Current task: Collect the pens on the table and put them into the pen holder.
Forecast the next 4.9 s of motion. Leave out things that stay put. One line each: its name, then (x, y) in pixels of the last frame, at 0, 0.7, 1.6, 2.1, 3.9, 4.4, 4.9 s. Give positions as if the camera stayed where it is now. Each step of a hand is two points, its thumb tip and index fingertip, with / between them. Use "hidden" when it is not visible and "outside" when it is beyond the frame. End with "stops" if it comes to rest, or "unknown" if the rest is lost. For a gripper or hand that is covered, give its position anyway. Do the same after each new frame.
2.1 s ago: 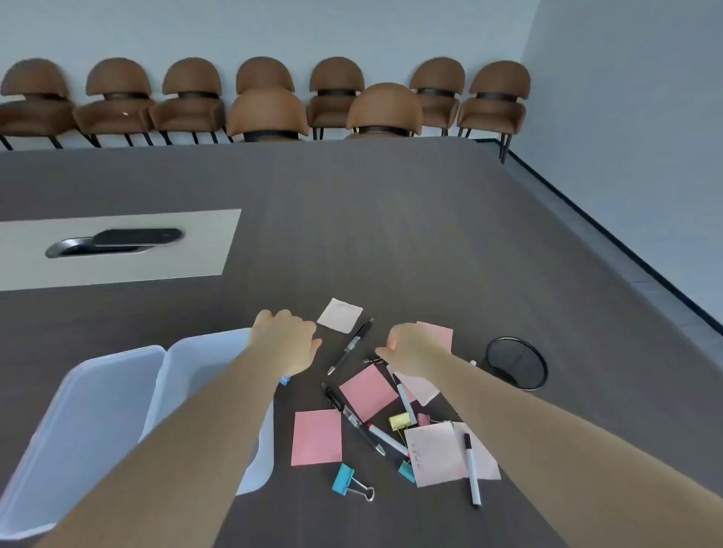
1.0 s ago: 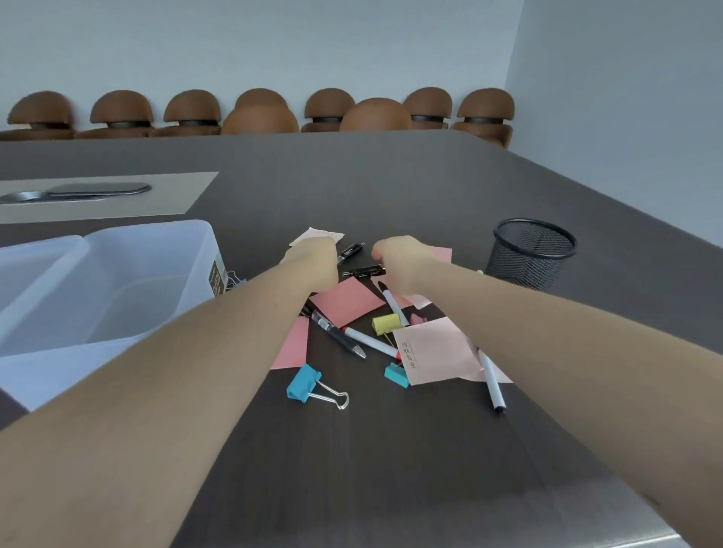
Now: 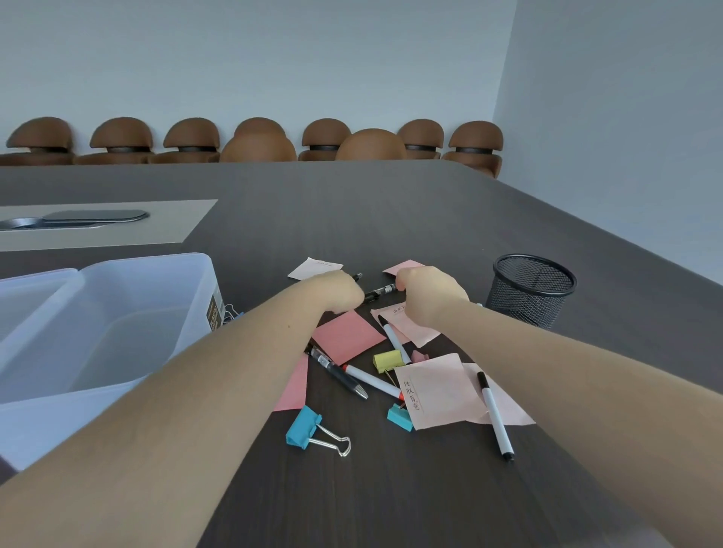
slim black pen: (357, 277) (358, 268) (348, 339) (335, 304) (344, 282) (340, 245) (344, 257)
black pen with silver tip: (338, 373) (338, 373) (338, 373) (352, 302) (346, 286) (350, 269) (360, 271)
white marker with red cap: (374, 382) (374, 382) (374, 382) (374, 382) (298, 320) hidden hidden
white marker with black cap: (393, 339) (393, 339) (393, 339) hidden (421, 289) (406, 267) (386, 286)
white marker with black cap: (495, 415) (495, 415) (495, 415) (495, 415) (451, 342) hidden hidden
left hand: (343, 292)/(341, 299) (334, 289)/(344, 289) (313, 368)/(319, 350) (299, 318)/(303, 324) (317, 314)/(310, 323) (368, 254)/(360, 281) (367, 275)/(362, 283)
right hand: (419, 298)/(403, 281) (439, 309)/(420, 301) (414, 304)/(409, 310) (391, 319)/(407, 330) (421, 307)/(423, 308) (386, 255)/(387, 284) (373, 285)/(368, 286)

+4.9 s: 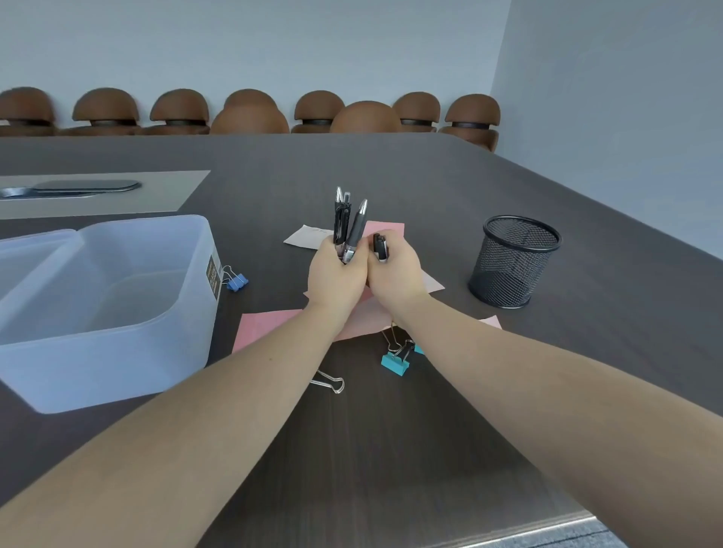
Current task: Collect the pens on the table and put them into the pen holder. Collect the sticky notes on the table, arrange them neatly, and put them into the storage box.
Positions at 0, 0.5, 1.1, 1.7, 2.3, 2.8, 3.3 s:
slim black pen: (339, 217) (345, 205) (513, 106) hidden hidden (496, 207) (496, 207)
black pen with silver tip: (355, 232) (359, 214) (524, 117) hidden hidden (511, 212) (511, 212)
white marker with red cap: hidden hidden (510, 219) (532, 245) hidden hidden hidden
white marker with black cap: (380, 246) (398, 236) (552, 157) hidden hidden hidden hidden
pale pink sticky note: (307, 237) (307, 237) (307, 237) (307, 237) hidden hidden (326, 236)
left hand: (361, 235)/(356, 243) (369, 211)/(364, 223) (542, 118)/(524, 133) (525, 174)/(499, 182) (384, 217)/(379, 222) (336, 226)/(318, 237) (315, 235)/(297, 227)
right hand: (367, 245)/(362, 246) (374, 218)/(386, 242) (530, 150)/(548, 164) (531, 182)/(533, 174) (468, 167)/(470, 175) (400, 266)/(420, 265) (377, 282)/(402, 266)

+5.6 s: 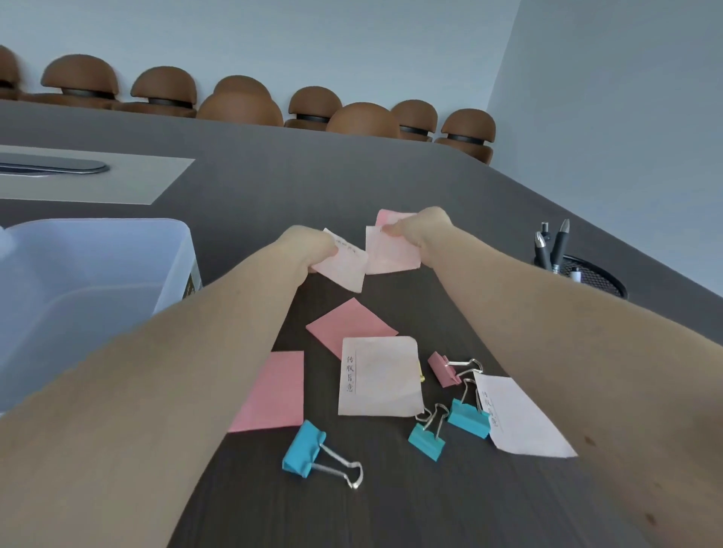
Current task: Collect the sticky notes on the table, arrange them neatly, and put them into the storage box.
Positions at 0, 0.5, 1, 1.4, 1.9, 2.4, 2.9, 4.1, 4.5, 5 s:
pale pink sticky note: (342, 261) (336, 284) (353, 341) (349, 332) (301, 296) (303, 372) (319, 389) (352, 356) (364, 379) (353, 301)
pale pink sticky notes: (392, 250) (400, 273) (427, 302) (428, 313) (454, 344) (479, 405) (501, 413) (496, 346) (501, 330) (449, 261)
pink sticky note: (394, 219) (404, 240) (432, 263) (430, 269) (446, 294) (478, 360) (483, 363) (450, 318) (461, 301) (415, 240)
pink sticky note: (349, 325) (349, 325) (354, 300) (357, 281) (320, 266) (312, 308) (301, 331) (376, 366) hidden hidden
pink sticky note: (272, 391) (272, 391) (272, 391) (272, 391) (272, 391) (272, 391) (265, 399) (307, 382) (315, 394) (326, 345)
pale pink sticky note with writing: (381, 376) (381, 376) (385, 372) (384, 358) (359, 348) (369, 409) (379, 403) hidden hidden hidden
pale pink sticky note with writing: (522, 419) (522, 419) (522, 419) (522, 419) (522, 419) (522, 419) (522, 440) (478, 420) (474, 394) (412, 330)
left hand: (329, 250)/(330, 252) (325, 279)/(320, 271) (358, 336)/(318, 308) (348, 322)/(310, 299) (305, 286)/(279, 268) (302, 358)/(260, 333) (315, 383)/(255, 339) (332, 345)/(320, 334) (334, 372)/(305, 331) (335, 299)/(341, 279)
right hand: (383, 229)/(404, 228) (387, 259)/(399, 252) (416, 285)/(434, 274) (417, 289)/(438, 274) (436, 318)/(456, 313) (473, 386)/(496, 374) (486, 399)/(514, 381) (470, 336)/(483, 310) (484, 316)/(491, 299) (436, 251)/(453, 239)

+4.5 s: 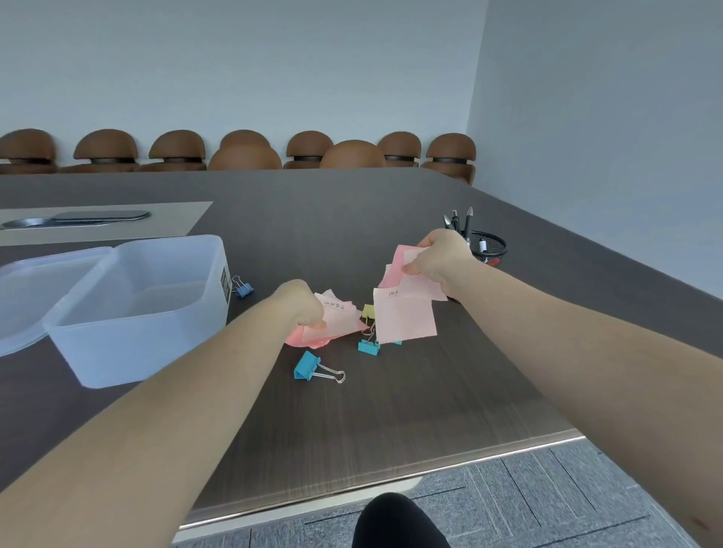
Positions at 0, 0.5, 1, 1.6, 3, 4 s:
pale pink sticky note: (336, 313) (321, 260) (317, 259) hidden hidden hidden
pale pink sticky notes: (420, 277) (382, 237) (351, 256) (347, 253) (343, 260) (343, 259)
pink sticky note: (398, 264) (363, 229) (340, 236) (343, 239) hidden hidden
pink sticky note: (310, 337) (311, 298) (318, 301) hidden hidden hidden
pale pink sticky note with writing: (404, 315) (364, 281) (350, 292) hidden hidden hidden
left hand: (320, 318)/(301, 298) (315, 269)/(318, 256) (339, 281)/(334, 262) (331, 271)/(340, 246) (343, 247)/(330, 231) (323, 222)/(332, 245)
right hand: (407, 268)/(413, 258) (374, 232)/(383, 223) (342, 247)/(350, 231) (374, 254)/(367, 240) (360, 233)/(360, 240) (346, 225)/(344, 240)

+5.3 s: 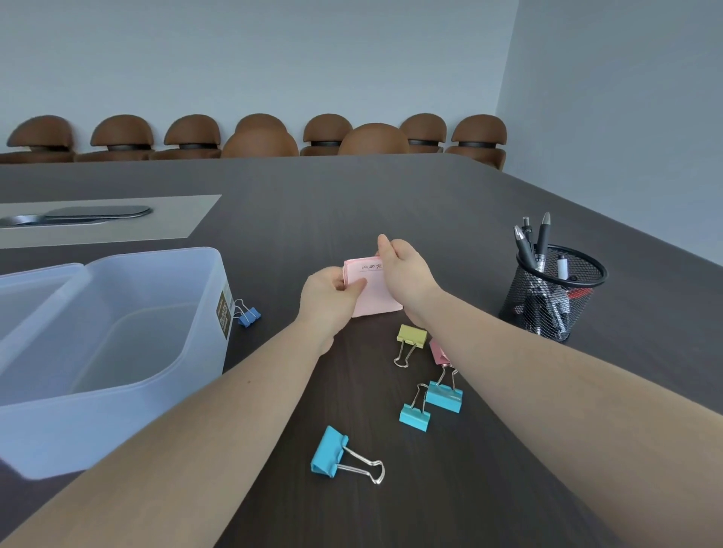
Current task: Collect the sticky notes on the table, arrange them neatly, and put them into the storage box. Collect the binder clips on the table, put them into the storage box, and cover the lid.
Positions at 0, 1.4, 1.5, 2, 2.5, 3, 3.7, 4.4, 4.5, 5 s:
pale pink sticky notes: (371, 286) (129, 335) (140, 334) (138, 348) (118, 341) stops
yellow binder clip: (411, 337) (411, 337) (411, 337) (411, 337) (411, 337) (411, 337) (391, 348) (402, 329) (410, 336) hidden
left hand: (360, 282)/(369, 281) (131, 308)/(132, 322) (135, 312)/(139, 328) (194, 326)/(182, 322) (170, 307)/(164, 316) (246, 281)/(243, 287) (284, 318)/(282, 298) (321, 314)/(291, 327) (331, 314)/(287, 349) (374, 358)/(320, 388)
right hand: (383, 235)/(380, 263) (270, 260)/(268, 281) (271, 265)/(269, 286) (272, 261)/(268, 284) (276, 269)/(274, 287) (344, 307)/(350, 307) (388, 308)/(407, 318) (395, 287)/(428, 303) (404, 280)/(432, 296) (425, 323)/(458, 311)

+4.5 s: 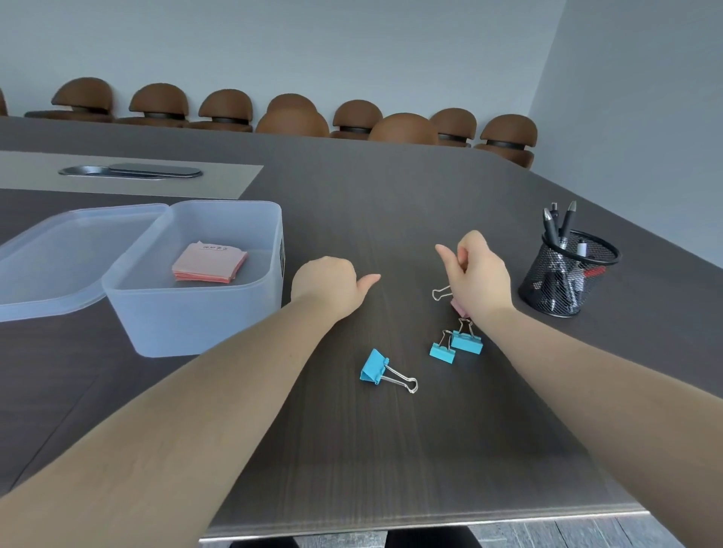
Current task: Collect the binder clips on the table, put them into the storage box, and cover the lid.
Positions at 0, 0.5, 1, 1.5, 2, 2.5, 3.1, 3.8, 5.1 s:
medium turquoise binder clip: (467, 341) (467, 341) (467, 341) (464, 354) (453, 345) (365, 273) hidden hidden hidden
yellow binder clip: (442, 293) hidden hidden hidden hidden hidden (242, 246) hidden hidden
pink binder clip: (459, 306) (460, 307) (484, 327) (513, 353) (504, 360) hidden hidden hidden hidden
translucent plastic box lid: (66, 255) (66, 255) (66, 255) (66, 255) (66, 255) (66, 255) (66, 255) (66, 255) (47, 180)
left hand: (375, 269)/(335, 294) (415, 301)/(367, 322) (449, 354)/(394, 350) (442, 344)/(425, 332) (435, 327)/(413, 342) (357, 228)/(327, 231) (248, 276)/(243, 279) (183, 246)/(189, 235) (66, 252)/(65, 284)
right hand: (442, 245)/(465, 261) (456, 284)/(484, 279) (463, 307)/(471, 308) (440, 327)/(488, 336) (462, 371)/(466, 351) (367, 295)/(382, 280) (212, 236)/(209, 240) (250, 225)/(246, 232) (285, 245)/(276, 227)

